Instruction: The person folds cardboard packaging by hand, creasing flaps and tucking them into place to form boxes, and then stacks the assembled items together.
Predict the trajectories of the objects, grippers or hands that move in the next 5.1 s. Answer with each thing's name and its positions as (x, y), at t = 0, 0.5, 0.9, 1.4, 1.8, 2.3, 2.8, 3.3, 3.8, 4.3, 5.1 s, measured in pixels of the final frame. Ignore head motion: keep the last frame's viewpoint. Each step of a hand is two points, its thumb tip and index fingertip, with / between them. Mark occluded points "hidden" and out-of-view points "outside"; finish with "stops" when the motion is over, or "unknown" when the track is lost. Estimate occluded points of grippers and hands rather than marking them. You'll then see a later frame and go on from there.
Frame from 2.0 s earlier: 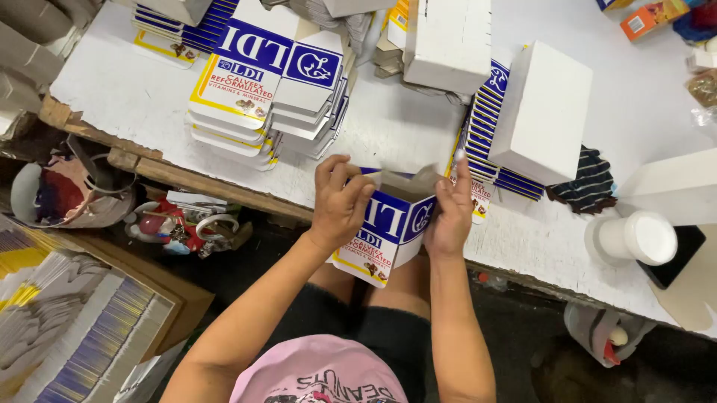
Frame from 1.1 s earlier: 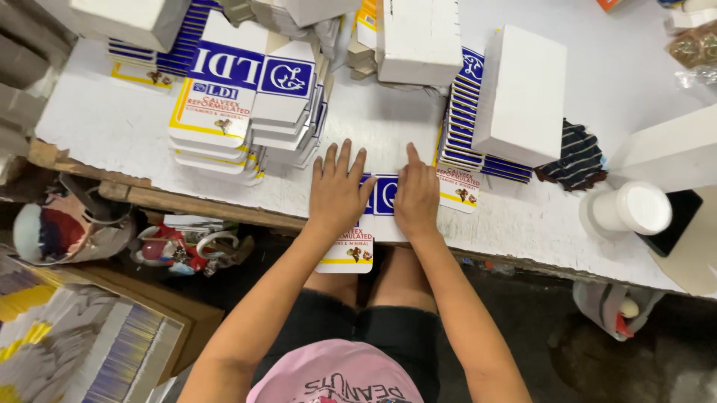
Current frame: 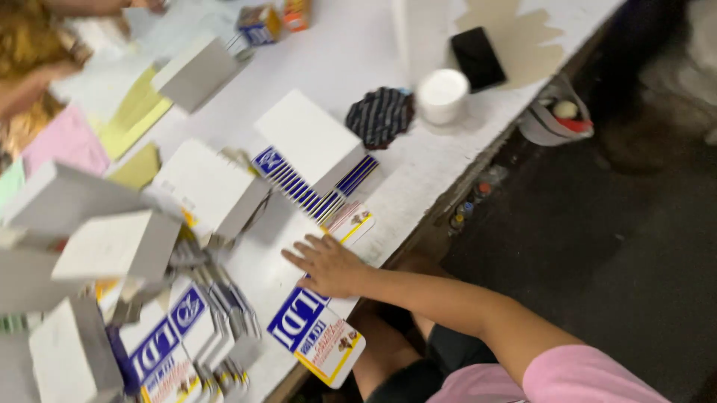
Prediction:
blue, white and yellow LDI carton: (318, 325) (318, 325) (318, 325) (318, 325) (318, 325) (250, 328) (206, 318) stops
blue, white and yellow LDI carton: (168, 347) (168, 347) (168, 347) (168, 347) (168, 347) (168, 347) (244, 266) (302, 297) (304, 304) (296, 316) (289, 318)
left hand: (253, 380)/(245, 370) (265, 296)/(261, 287) (288, 324)/(288, 314) (275, 339)/(283, 301) (247, 356)/(224, 335) (293, 293)/(287, 277) (291, 297)/(292, 280) (238, 305)/(250, 292) (253, 301)/(246, 287) (292, 317)/(253, 296) (289, 318)/(251, 297)
right hand: (298, 279)/(287, 244) (296, 265)/(296, 228) (257, 294)/(279, 259) (259, 338)/(276, 297) (293, 275)/(297, 236) (255, 260)/(249, 219) (267, 248)/(290, 200) (314, 276)/(309, 219) (311, 281)/(314, 235) (429, 225)/(443, 185) (483, 197)/(498, 176)

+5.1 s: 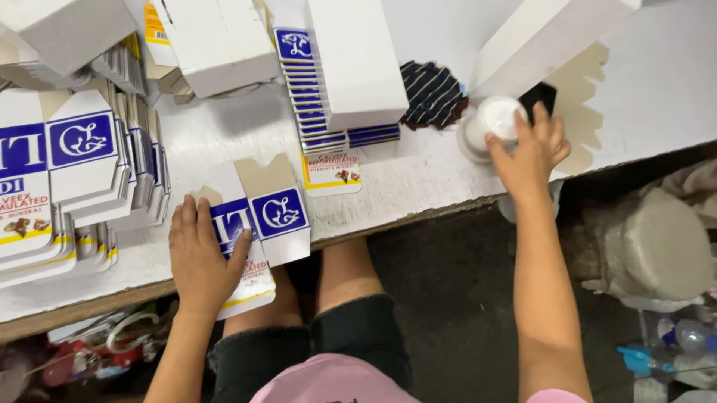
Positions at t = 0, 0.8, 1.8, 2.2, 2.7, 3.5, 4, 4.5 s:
blue, white and yellow LDI carton: (249, 233) (249, 233) (202, 260) (186, 273) (146, 290) (33, 338) stops
blue, white and yellow LDI carton: (39, 168) (39, 168) (39, 168) (39, 168) (39, 168) (241, 225) (253, 239) (239, 235)
left hand: (248, 234)/(201, 201) (264, 235)/(216, 208) (243, 230)/(209, 219) (222, 211)/(218, 214) (259, 231)/(260, 208) (215, 205)/(236, 203) (218, 197)/(231, 197) (261, 227)/(208, 202)
right hand: (487, 142)/(507, 122) (320, 184)/(301, 166) (304, 181)/(310, 149) (298, 177)/(294, 149) (224, 173)/(224, 115) (304, 188)/(329, 115) (285, 187)/(282, 155) (305, 180)/(293, 145)

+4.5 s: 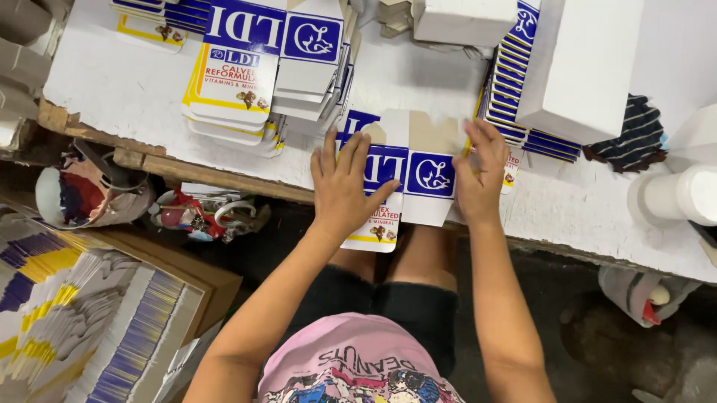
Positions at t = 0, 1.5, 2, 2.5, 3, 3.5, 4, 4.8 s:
blue, white and yellow LDI carton: (394, 185) (392, 202) (391, 210) (389, 181) (391, 189) (364, 196) (353, 206) (353, 206)
blue, white and yellow LDI carton: (267, 49) (267, 49) (267, 49) (267, 49) (267, 49) (267, 49) (422, 139) (395, 172)
left hand: (396, 184)/(365, 138) (377, 144)/(374, 143) (386, 140)/(372, 151) (394, 129)/(379, 131) (410, 158)/(403, 121) (398, 175)/(406, 145) (369, 125)/(389, 125) (375, 124)/(379, 120)
right hand: (455, 161)/(466, 124) (453, 148)/(472, 111) (444, 146)/(451, 115) (436, 137)/(439, 98) (424, 140)/(444, 104) (334, 53)/outside (472, 147)/(535, 106) (442, 143)/(455, 115)

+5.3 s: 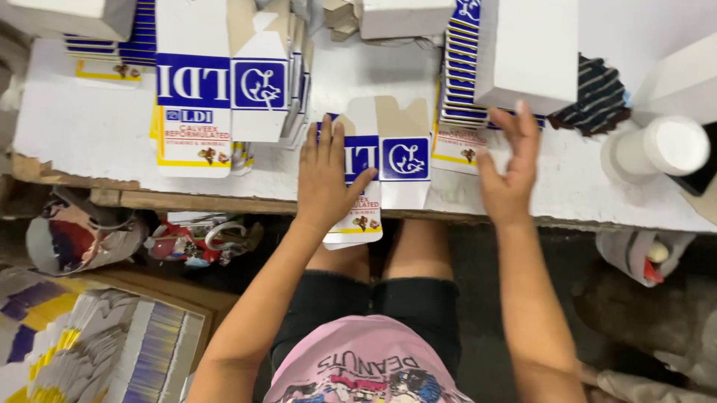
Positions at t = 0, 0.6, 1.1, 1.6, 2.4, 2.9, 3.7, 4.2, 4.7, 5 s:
blue, white and yellow LDI carton: (370, 170) (371, 176) (372, 175) (373, 174) (369, 179) (369, 179) (377, 189) (356, 193) (360, 187) (363, 187)
blue, white and yellow LDI carton: (218, 98) (225, 85) (228, 73) (220, 71) stops
left hand: (376, 173)/(337, 125) (286, 83)/(265, 44) (290, 63)/(273, 37) (354, 122)/(321, 70) (366, 185)/(339, 140) (366, 185)/(339, 140) (371, 195)/(341, 149) (372, 195)/(337, 152) (373, 195)/(338, 153) (368, 190)/(339, 158)
right hand: (476, 153)/(516, 107) (397, 171)/(433, 120) (398, 172)/(434, 122) (398, 171)/(433, 122) (631, 173)/(666, 161) (633, 170)/(661, 161) (451, 160)/(442, 135) (388, 169)/(367, 146) (452, 158)/(437, 134) (451, 158)/(456, 129)

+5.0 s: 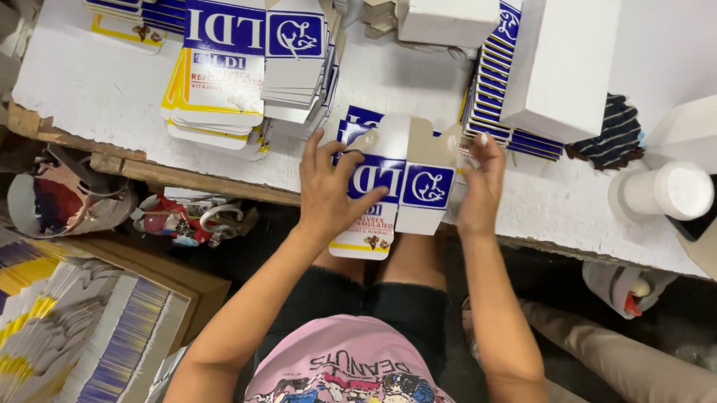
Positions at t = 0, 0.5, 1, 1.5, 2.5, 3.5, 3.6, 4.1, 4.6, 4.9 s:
blue, white and yellow LDI carton: (390, 190) (381, 199) (371, 186) (368, 181) (329, 208) (329, 208) (329, 208) (329, 208) (329, 208) hidden
blue, white and yellow LDI carton: (252, 47) (252, 47) (252, 47) (252, 47) (343, 108) (280, 76) (252, 51) stops
blue, white and yellow LDI carton: hidden hidden hidden hidden hidden (406, 174) (404, 172) (404, 160) (391, 183) (386, 171)
left hand: (383, 190)/(358, 154) (364, 151)/(362, 149) (379, 185)/(394, 166) (379, 184)/(391, 164) (381, 175)/(386, 154) (377, 154)/(374, 144) (374, 157)/(376, 145) (359, 140)/(371, 139) (366, 134)/(378, 131) (378, 156)/(356, 118)
right hand: (469, 168)/(478, 140) (443, 150)/(452, 125) (363, 87)/(407, 33) (347, 58)/(406, 20) (417, 120)/(462, 81) (355, 66)/(399, 7) (326, 47)/outside (459, 123)/(517, 64) (435, 151)/(438, 120) (423, 158)/(471, 110)

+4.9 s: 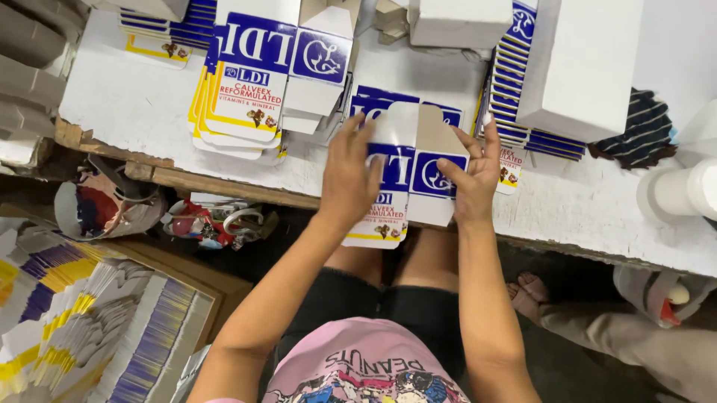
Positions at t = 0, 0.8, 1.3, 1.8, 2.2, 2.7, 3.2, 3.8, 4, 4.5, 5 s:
blue, white and yellow LDI carton: (278, 65) (278, 65) (278, 65) (278, 65) (278, 65) (359, 112) (394, 188) (405, 194) stops
blue, white and yellow LDI carton: (401, 179) (395, 186) (406, 199) (395, 197) (386, 208) (380, 223) hidden hidden hidden hidden hidden
left hand: (393, 165)/(371, 129) (406, 193)/(370, 144) (396, 177)/(378, 153) (383, 149)/(377, 144) (396, 200)/(410, 181) (397, 183)/(401, 164) (369, 152)/(382, 131) (400, 196)/(375, 147) (401, 204)/(378, 151) stops
right hand: (438, 166)/(484, 118) (416, 161)/(401, 134) (484, 156)/(504, 130) (452, 155)/(460, 131) (399, 129)/(434, 82) (434, 114)/(498, 65) (449, 175)/(488, 129) (450, 178)/(494, 133) (560, 196)/(621, 164) (667, 220)/(694, 216) (676, 224)/(705, 214)

